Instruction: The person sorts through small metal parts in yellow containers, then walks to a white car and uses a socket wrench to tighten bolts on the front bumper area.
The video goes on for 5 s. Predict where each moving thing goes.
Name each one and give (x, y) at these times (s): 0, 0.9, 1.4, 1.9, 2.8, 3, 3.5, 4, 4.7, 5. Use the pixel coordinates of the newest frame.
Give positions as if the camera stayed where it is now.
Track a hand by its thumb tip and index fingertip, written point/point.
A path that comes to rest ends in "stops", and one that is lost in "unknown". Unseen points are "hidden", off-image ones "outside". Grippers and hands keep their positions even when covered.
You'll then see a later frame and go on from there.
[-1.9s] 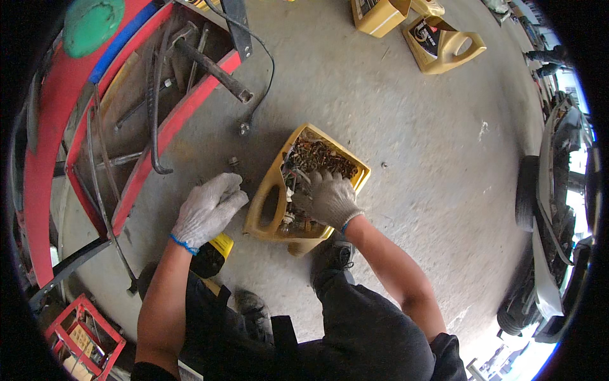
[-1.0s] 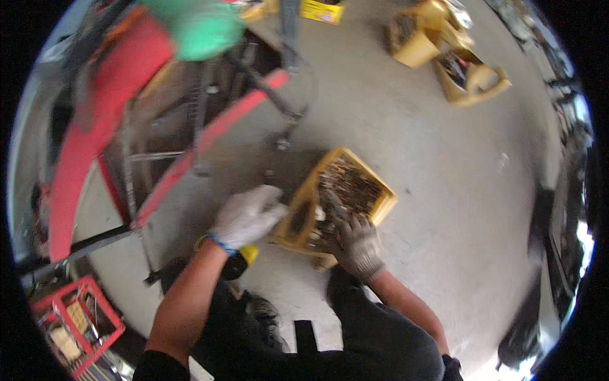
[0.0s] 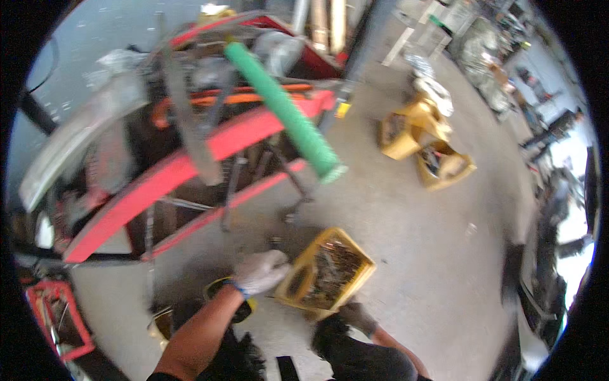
left hand: (290, 268)/(282, 259) (256, 248)/(253, 250) (190, 372)/(197, 371) outside (459, 338)/(444, 348) (548, 195)/(535, 203) (569, 275)/(563, 274) unknown
right hand: (338, 304)/(339, 299) (357, 300)/(358, 296) (419, 356)/(419, 355) (465, 375)/(461, 375) (549, 276)/(551, 281) (553, 254)/(555, 258) (556, 237)/(552, 241) (565, 227)/(563, 229) (566, 206)/(564, 210) (561, 212)/(559, 217)

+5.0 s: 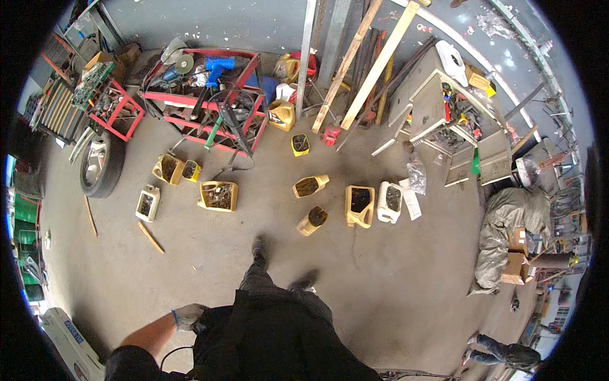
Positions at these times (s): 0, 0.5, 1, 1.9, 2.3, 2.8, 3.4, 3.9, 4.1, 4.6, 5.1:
left hand: (210, 317)/(214, 321) (222, 299)/(219, 303) (232, 329)/(239, 328) (231, 305)/(234, 304) (196, 300)/(200, 304) (95, 284)/(101, 283) (117, 318)/(122, 308) (70, 279)/(77, 280) (57, 263)/(61, 265) (41, 198)/(47, 200) (50, 178)/(58, 183)
right hand: (351, 358)/(349, 359) (340, 313)/(342, 310) (318, 259)/(321, 259) (238, 168)/(243, 166) (141, 210)/(147, 207) (84, 277)/(89, 279) (21, 228)/(20, 232) unknown

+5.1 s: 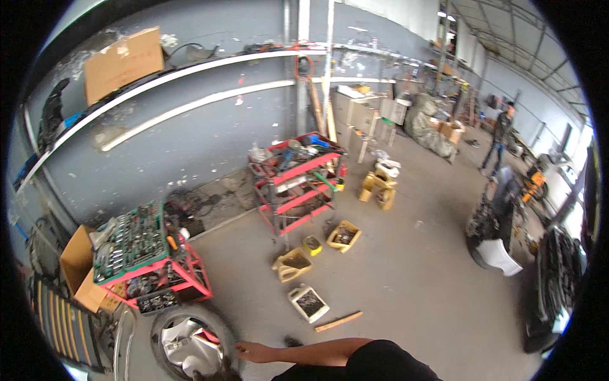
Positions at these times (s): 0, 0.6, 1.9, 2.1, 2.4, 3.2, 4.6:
left hand: (195, 372)/(218, 368) (277, 322)/(282, 324) (445, 188)/(446, 190) (459, 173)/(456, 174) (459, 157)/(456, 159) (443, 123)/(441, 124) (359, 98)/(359, 99)
right hand: (236, 356)/(233, 351) (340, 324)/(333, 322) (451, 189)/(452, 187) (459, 173)/(455, 169) (458, 154)/(453, 150) (431, 115)/(427, 115) (398, 107)/(398, 109)

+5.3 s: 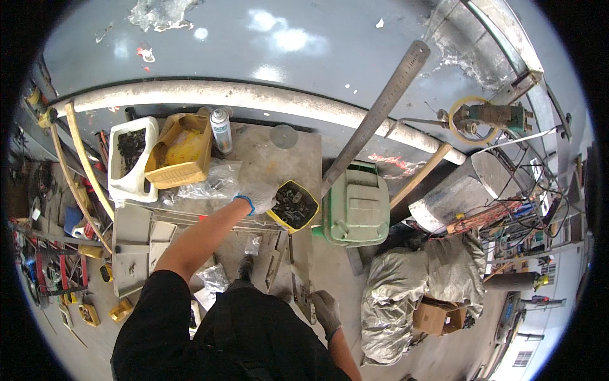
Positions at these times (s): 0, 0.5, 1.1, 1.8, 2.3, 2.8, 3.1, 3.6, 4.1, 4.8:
small metal clip: hidden hidden hidden (283, 198) (281, 199) (279, 218) hidden hidden hidden hidden
left hand: (273, 200)/(267, 197) (286, 189)/(287, 184) (291, 199)/(290, 195) (280, 201)/(284, 193) (275, 205)/(282, 193) (270, 217)/(277, 212) (278, 266)/(282, 261) (275, 265)/(275, 266) (293, 252)/(291, 246) (298, 215)/(294, 215)
right hand: (313, 296)/(311, 297) (316, 319)/(314, 317) (316, 317)/(313, 318) (315, 308)/(313, 308) (305, 290)/(307, 292) (299, 275)/(299, 274) (283, 275)/(283, 273) (278, 270)/(278, 270) (298, 280)/(298, 281) (305, 283)/(305, 285)

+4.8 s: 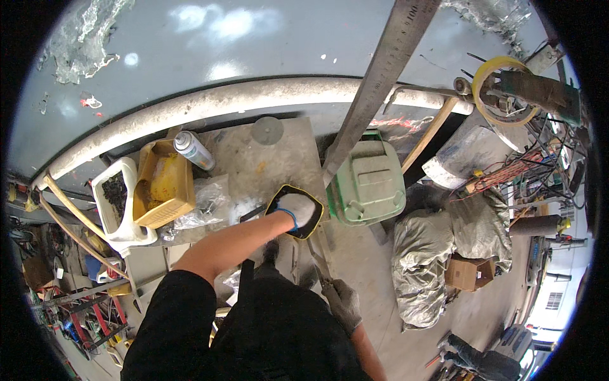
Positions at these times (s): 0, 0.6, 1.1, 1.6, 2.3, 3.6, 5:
left hand: (305, 213)/(301, 213) (301, 216)/(305, 210) (264, 221)/(271, 209) (301, 218)/(302, 215) (308, 215)/(305, 213) (296, 210)/(297, 205) (269, 201)/(278, 191)

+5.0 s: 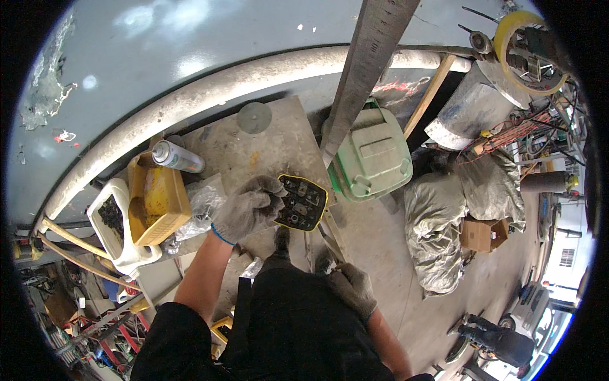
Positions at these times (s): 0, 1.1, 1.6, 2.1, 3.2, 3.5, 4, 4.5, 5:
small square yellow container of metal parts: (301, 202) (301, 202) (301, 202) (301, 202) (301, 202) (301, 202) (301, 202) (301, 202) (308, 226)
left hand: (266, 198)/(275, 185) (300, 194)/(297, 192) (292, 198)/(294, 197) (266, 181)/(267, 176) (321, 283)/(321, 279) (345, 315)/(342, 312) (363, 348)/(360, 343) (299, 278)/(305, 274) (276, 246)/(289, 255)
right hand: (336, 275)/(336, 273) (341, 275)/(341, 274) (342, 274)/(342, 273) (345, 268)/(344, 270) (327, 287)/(332, 281) (350, 318)/(352, 314) (367, 356)/(370, 354) (337, 265)/(345, 249) (331, 228)/(331, 219)

